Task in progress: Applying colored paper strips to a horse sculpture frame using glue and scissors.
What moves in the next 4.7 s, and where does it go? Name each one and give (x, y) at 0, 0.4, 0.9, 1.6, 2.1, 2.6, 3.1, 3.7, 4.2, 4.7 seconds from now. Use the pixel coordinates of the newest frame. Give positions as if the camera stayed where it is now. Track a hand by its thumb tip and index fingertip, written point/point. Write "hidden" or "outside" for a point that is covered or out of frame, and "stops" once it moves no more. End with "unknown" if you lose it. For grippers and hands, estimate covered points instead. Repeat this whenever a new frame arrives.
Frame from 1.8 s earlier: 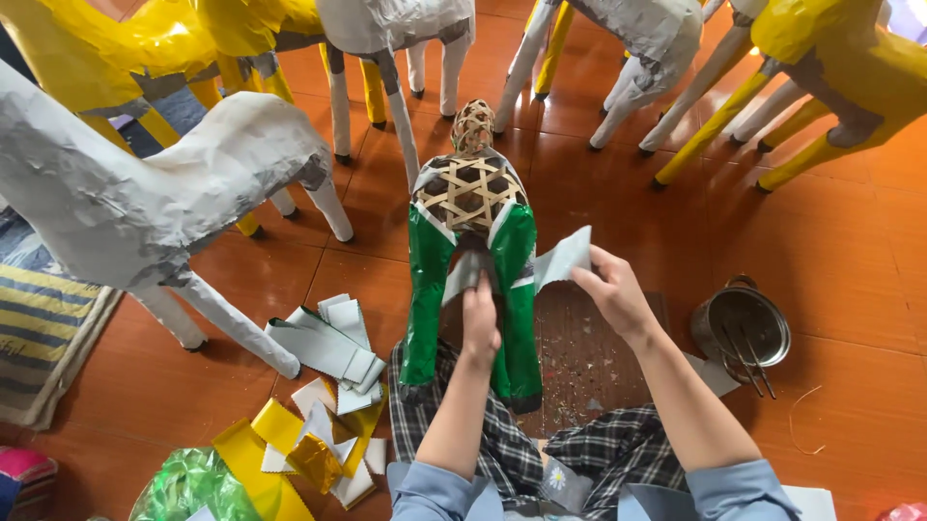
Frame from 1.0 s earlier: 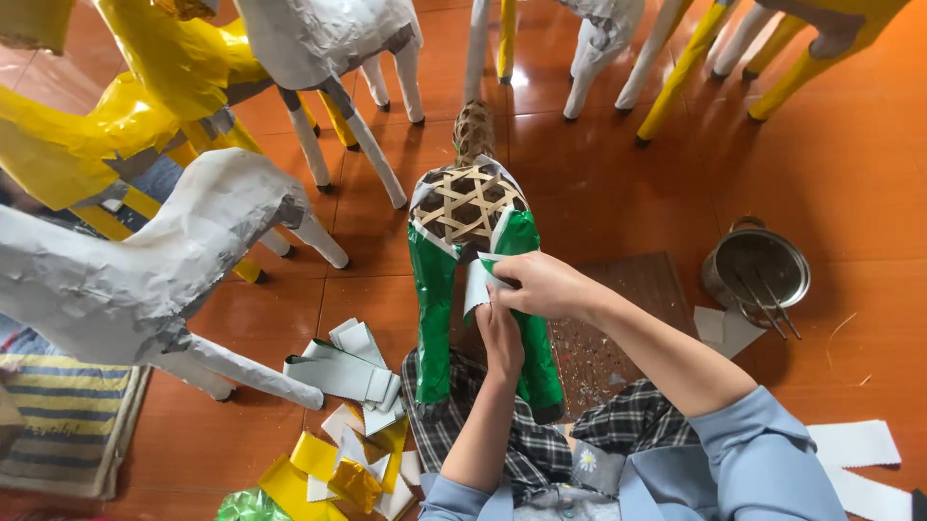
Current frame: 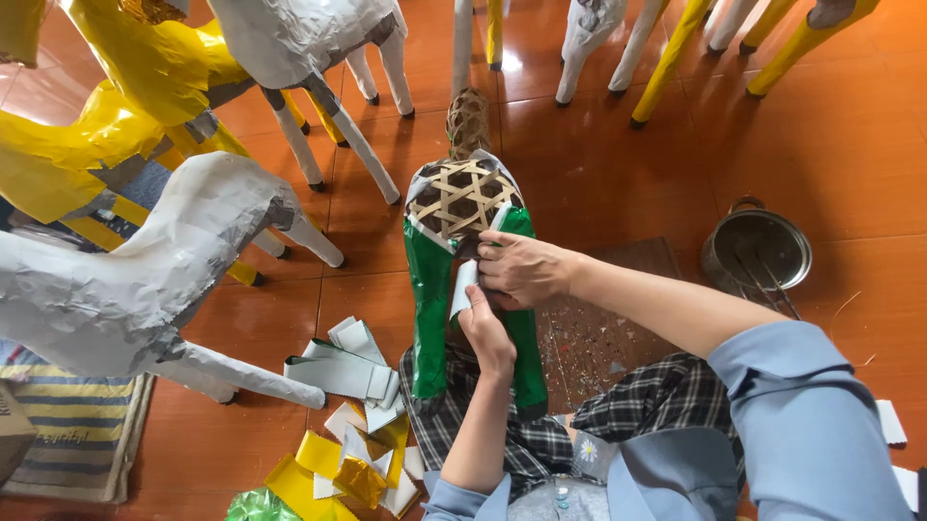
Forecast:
woven bamboo horse frame with green legs: (465, 234) (439, 231) (428, 242) (425, 241) (425, 243) (423, 243) (420, 239) (418, 238) (419, 240) (425, 241)
green foil strip with white backing: (466, 285) (458, 265) (492, 247) (472, 257) (474, 260) (471, 261) (461, 271) (450, 260) (464, 266) (464, 266)
left hand: (457, 272)/(500, 311) (482, 266)/(500, 302) (498, 284)/(497, 241) (504, 284)/(502, 261) (504, 287)/(501, 262) (503, 288)/(500, 263) (504, 305)/(490, 280) (515, 325)/(458, 294) (430, 369)/(432, 349) (416, 370)/(402, 333)
right hand: (493, 295)/(492, 277) (517, 268)/(505, 254) (505, 236)/(502, 246) (482, 223)/(478, 237) (474, 230)/(476, 225) (479, 217)/(478, 220) (446, 253)/(472, 181) (441, 247)/(473, 185) (490, 247)/(510, 207) (488, 338)/(487, 318)

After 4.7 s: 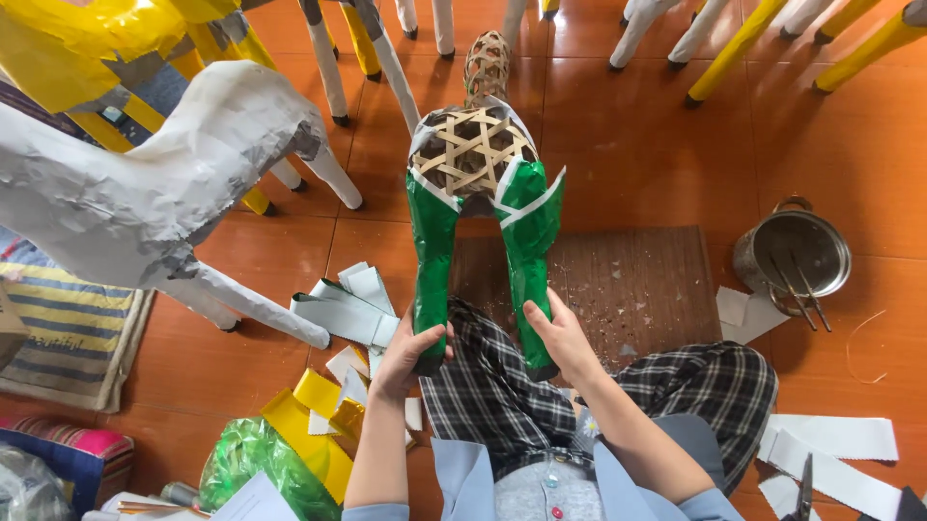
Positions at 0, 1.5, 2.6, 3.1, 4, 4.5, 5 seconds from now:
woven bamboo horse frame with green legs: (475, 195) (484, 202) (448, 215) (440, 212) (451, 206) (462, 204) (461, 208)
green foil strip with white backing: (532, 224) (548, 207) (519, 215) (514, 219) (505, 226) (508, 229) (512, 232)
thin glue brush stick: (794, 295) (712, 253) (552, 266) (639, 276) (777, 291) stops
left hand: (441, 328)/(428, 289) (535, 233)/(552, 202) (532, 219)/(537, 189) (545, 215)/(548, 184) (527, 333)/(492, 297) (545, 333)/(528, 301) (542, 333)/(525, 302)
right hand: (523, 306)/(522, 286) (710, 288)/(690, 281) (566, 315)/(557, 300) unknown

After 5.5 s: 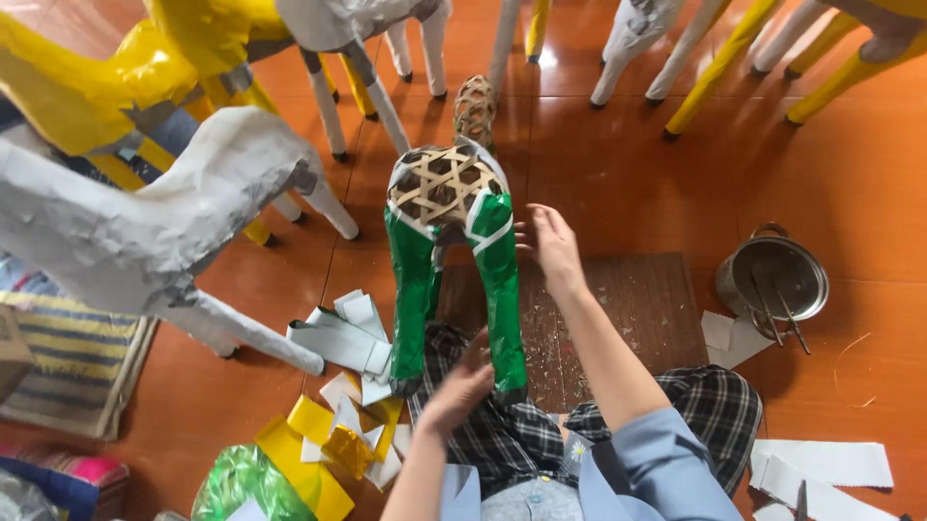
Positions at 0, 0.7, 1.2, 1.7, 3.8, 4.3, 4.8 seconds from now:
woven bamboo horse frame with green legs: (449, 227) (452, 228) (471, 224) stops
long white-backed green paper strip: hidden hidden hidden hidden (379, 322) (357, 330) (272, 371)
left hand: (497, 370)/(486, 330) (427, 290)/(388, 261) (566, 432)/(579, 407) (689, 505)/(712, 498) (336, 326)/(330, 326) (348, 311)/(349, 313) (266, 405)/(245, 400)
right hand: (538, 211)/(524, 209) (506, 262)/(520, 232) (642, 349)/(641, 343) outside/(845, 516) unknown

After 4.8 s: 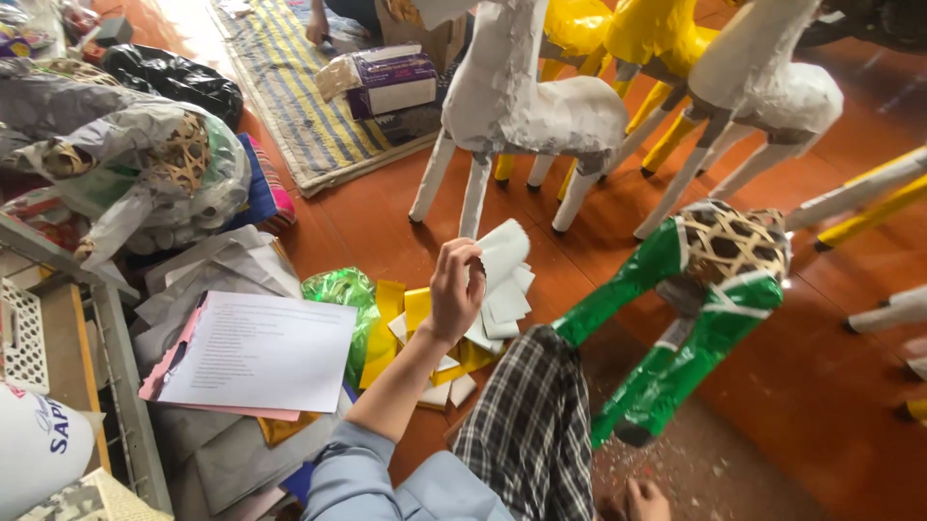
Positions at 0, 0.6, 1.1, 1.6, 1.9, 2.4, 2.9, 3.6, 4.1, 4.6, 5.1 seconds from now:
long white-backed green paper strip: (500, 253) (633, 486) (633, 497) (680, 489) (689, 506) (681, 490) (657, 498) (640, 434) (587, 394) (561, 361) (605, 436)
left hand: (476, 269)/(480, 252) (628, 439)/(643, 440) (649, 446)/(646, 437) (652, 470)/(674, 455) (660, 472)/(684, 462) (662, 481)/(671, 479) (687, 467)/(724, 469) (642, 378)/(693, 360) (567, 298)/(597, 284) (534, 270)/(560, 257) (633, 396)/(674, 376)
right hand: (630, 480)/(630, 485) outside/(682, 477) (689, 509)/(700, 488) (760, 520)/(764, 484) (711, 509)/(768, 483) (683, 491)/(700, 479) (680, 495)/(684, 471) (629, 495)/(624, 471) (627, 478)/(620, 460) (586, 452)/(610, 413) (604, 455)/(607, 438)

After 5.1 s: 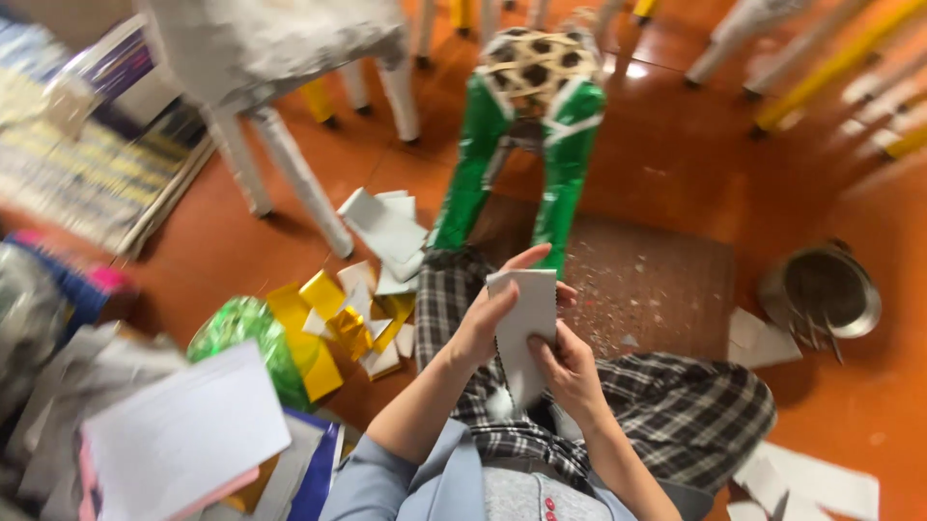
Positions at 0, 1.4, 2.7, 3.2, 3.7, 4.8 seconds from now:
long white-backed green paper strip: (524, 326) (632, 360) (636, 389) (643, 371) (593, 362) (629, 378)
black-handled scissors: hidden outside (661, 464) (712, 369) (626, 453) (673, 442)
left hand: (512, 291)/(547, 244) (621, 369)/(642, 325) (625, 384)/(654, 357) (619, 368)/(634, 323) (616, 330)/(623, 332) (609, 371)/(622, 381)
right hand: (530, 343)/(526, 328) outside (671, 499)/(629, 428) (673, 381)/(727, 353) (594, 456)/(615, 401) (694, 487)/(630, 415)

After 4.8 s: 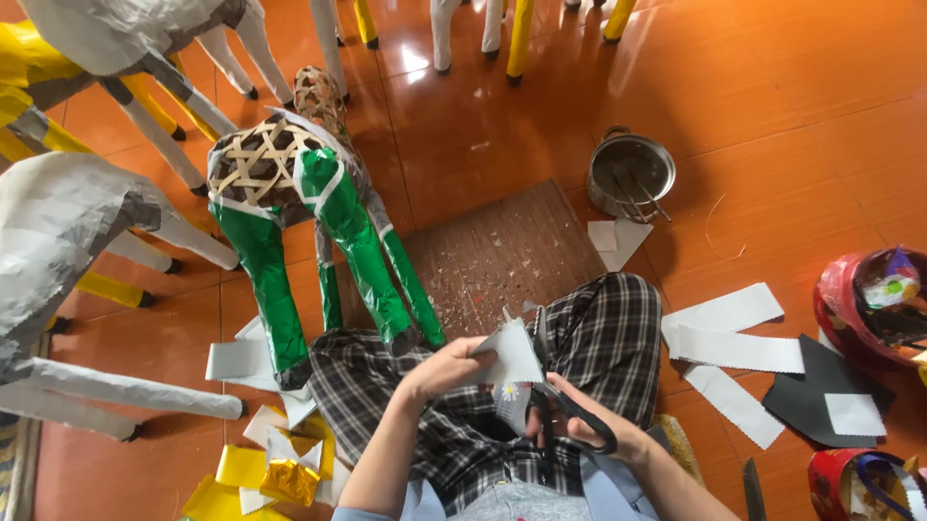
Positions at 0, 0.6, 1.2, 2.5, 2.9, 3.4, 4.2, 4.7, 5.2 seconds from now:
long white-backed green paper strip: (510, 356) (490, 332) (481, 340) (491, 297) (481, 292) (479, 284) (469, 279) stops
black-handled scissors: (556, 394) (721, 422) (708, 427) stops
thin glue brush stick: (629, 195) hidden hidden (614, 213) (595, 215) (483, 259) (465, 294) (488, 350) (462, 269)
left hand: (491, 362)/(507, 362) (493, 325)/(499, 323) (484, 333)/(489, 329) (469, 312)/(473, 314) (477, 311)/(459, 309) (469, 312)/(457, 299) (459, 310)/(455, 312) (458, 297)/(460, 304) (454, 304)/(455, 311)
right hand: (579, 425)/(524, 388) (721, 428)/(728, 419) (490, 254)/(475, 254) (612, 228)/(611, 217) (600, 232)/(594, 228) (512, 294)/(513, 287) (511, 321)/(499, 309) (525, 385)/(517, 371) (496, 312)/(484, 286)

